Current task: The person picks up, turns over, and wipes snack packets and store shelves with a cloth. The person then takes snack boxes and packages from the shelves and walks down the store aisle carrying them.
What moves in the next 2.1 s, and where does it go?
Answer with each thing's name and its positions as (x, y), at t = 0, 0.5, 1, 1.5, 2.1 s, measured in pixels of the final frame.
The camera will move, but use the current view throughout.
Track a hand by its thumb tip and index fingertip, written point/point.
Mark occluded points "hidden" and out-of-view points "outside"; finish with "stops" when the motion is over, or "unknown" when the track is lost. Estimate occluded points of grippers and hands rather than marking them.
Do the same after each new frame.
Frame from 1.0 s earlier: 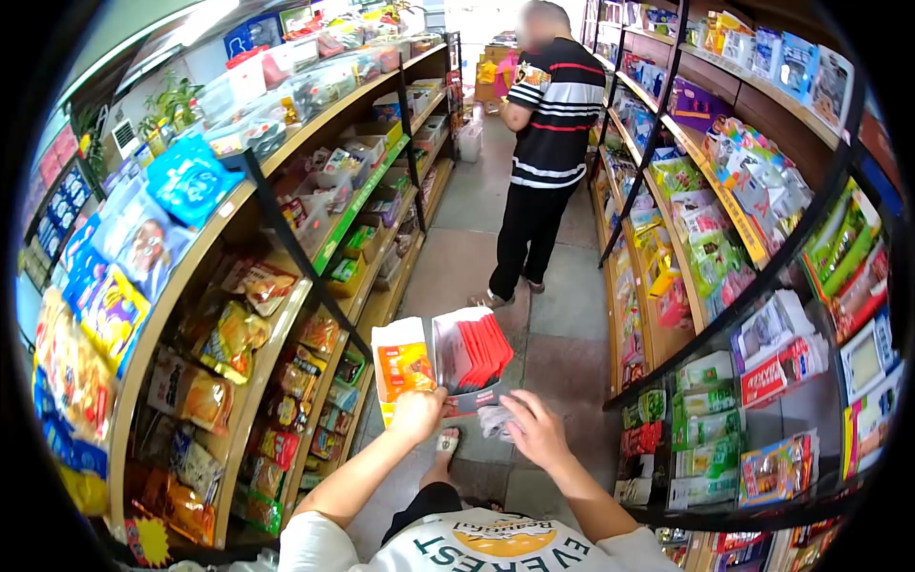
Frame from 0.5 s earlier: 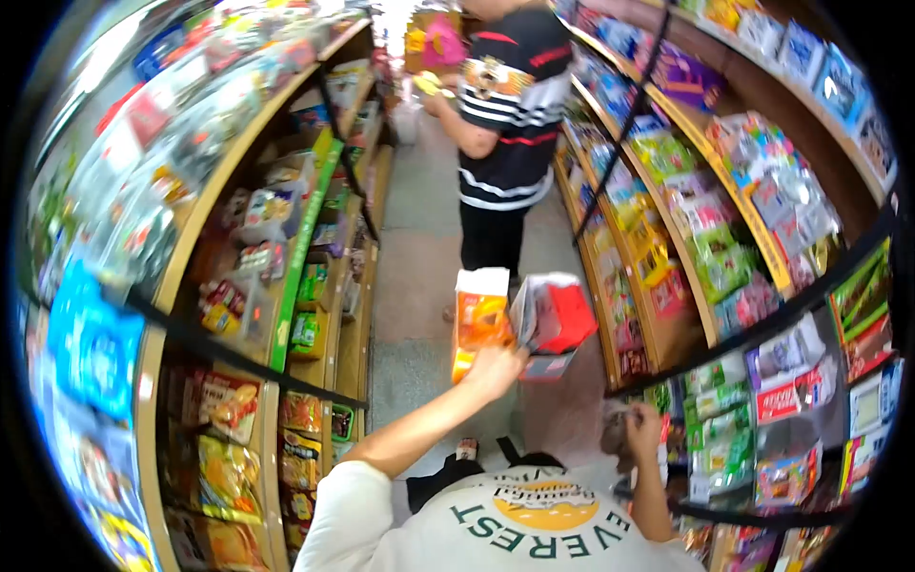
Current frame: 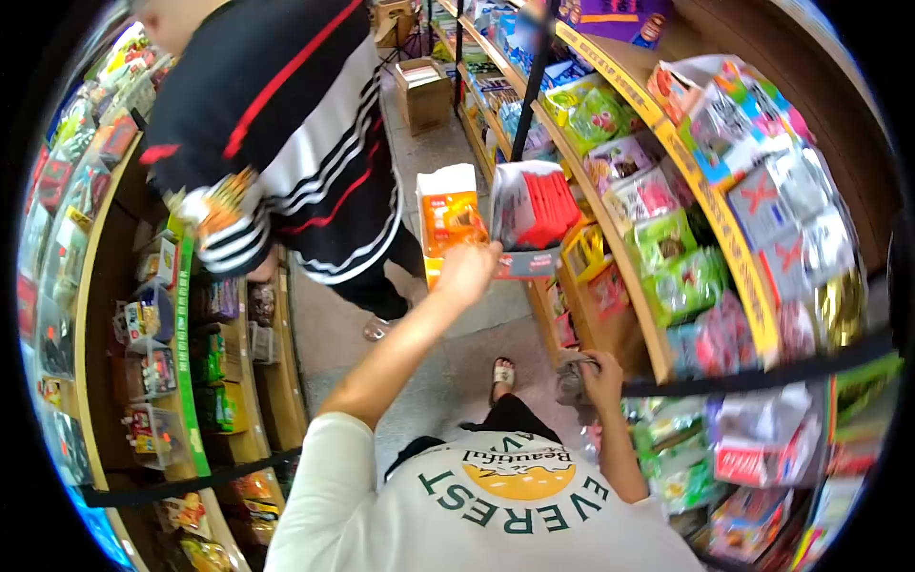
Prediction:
orange and grey-red snack boxes: (495, 217) (446, 101) (408, 64) (340, 30) (305, 16)
grey cloth: (573, 380) (548, 176) (472, 57) (421, 26) (375, 12)
left hand: (493, 261)/(487, 258) (460, 116)/(456, 115) (423, 70)/(417, 72) (349, 35)/(343, 36) (311, 18)/(307, 19)
right hand: (587, 362)/(590, 352) (561, 172)/(557, 163) (477, 51)/(477, 47) (424, 22)/(424, 20) (378, 6)/(380, 6)

